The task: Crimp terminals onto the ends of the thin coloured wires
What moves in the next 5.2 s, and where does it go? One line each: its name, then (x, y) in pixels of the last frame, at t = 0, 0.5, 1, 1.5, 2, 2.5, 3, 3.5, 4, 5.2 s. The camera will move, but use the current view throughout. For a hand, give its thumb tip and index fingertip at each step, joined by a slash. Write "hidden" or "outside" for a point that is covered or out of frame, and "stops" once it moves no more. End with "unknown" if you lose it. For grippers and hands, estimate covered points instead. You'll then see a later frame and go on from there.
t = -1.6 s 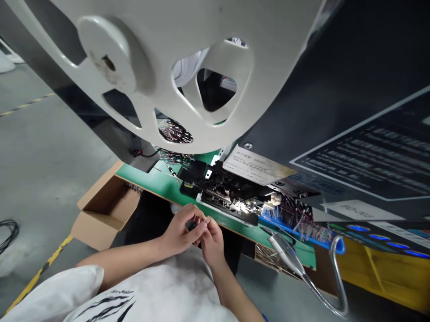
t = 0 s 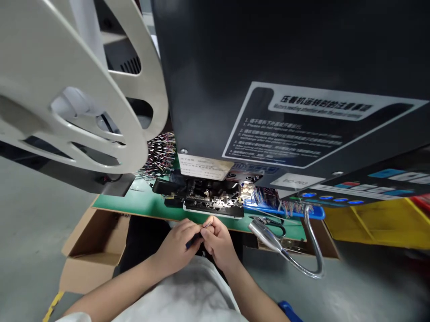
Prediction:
short black cable with thin coloured wires: (193, 240) (198, 235) (201, 228) (209, 236) (213, 220) (212, 219) stops
left hand: (200, 236)/(206, 234) (208, 237)/(211, 238) (206, 228)/(210, 224) (221, 239)/(219, 245) (222, 222)/(226, 220) (215, 222)/(222, 221) (214, 219)/(221, 220) (216, 220)/(220, 224) (215, 219)/(219, 221) (212, 219)/(218, 222)
right hand: (203, 227)/(207, 229) (210, 226)/(212, 229) (212, 223)/(213, 227) (214, 231)/(216, 235) (225, 212)/(224, 216) (221, 214)/(218, 207) stops

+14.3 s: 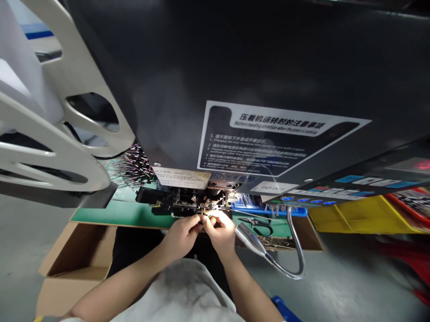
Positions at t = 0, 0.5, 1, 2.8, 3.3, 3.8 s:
short black cable with thin coloured wires: hidden hidden hidden hidden (129, 198) (134, 216)
left hand: (198, 226)/(203, 229) (197, 225)/(204, 227) (197, 224)/(203, 228) (194, 256)/(199, 255) (128, 205)/(135, 198) (131, 220)/(137, 218)

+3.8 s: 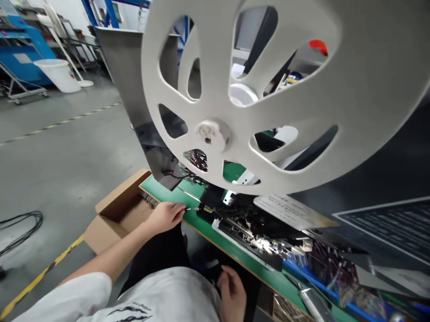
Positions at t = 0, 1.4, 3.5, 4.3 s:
short black cable with thin coloured wires: (186, 209) (236, 268) (251, 260) (251, 251)
left hand: (183, 212)/(187, 212) (227, 264)/(240, 265) unknown
right hand: (227, 273)/(224, 268) (244, 271)/(237, 270) (248, 280)/(249, 268) (260, 254)/(258, 248)

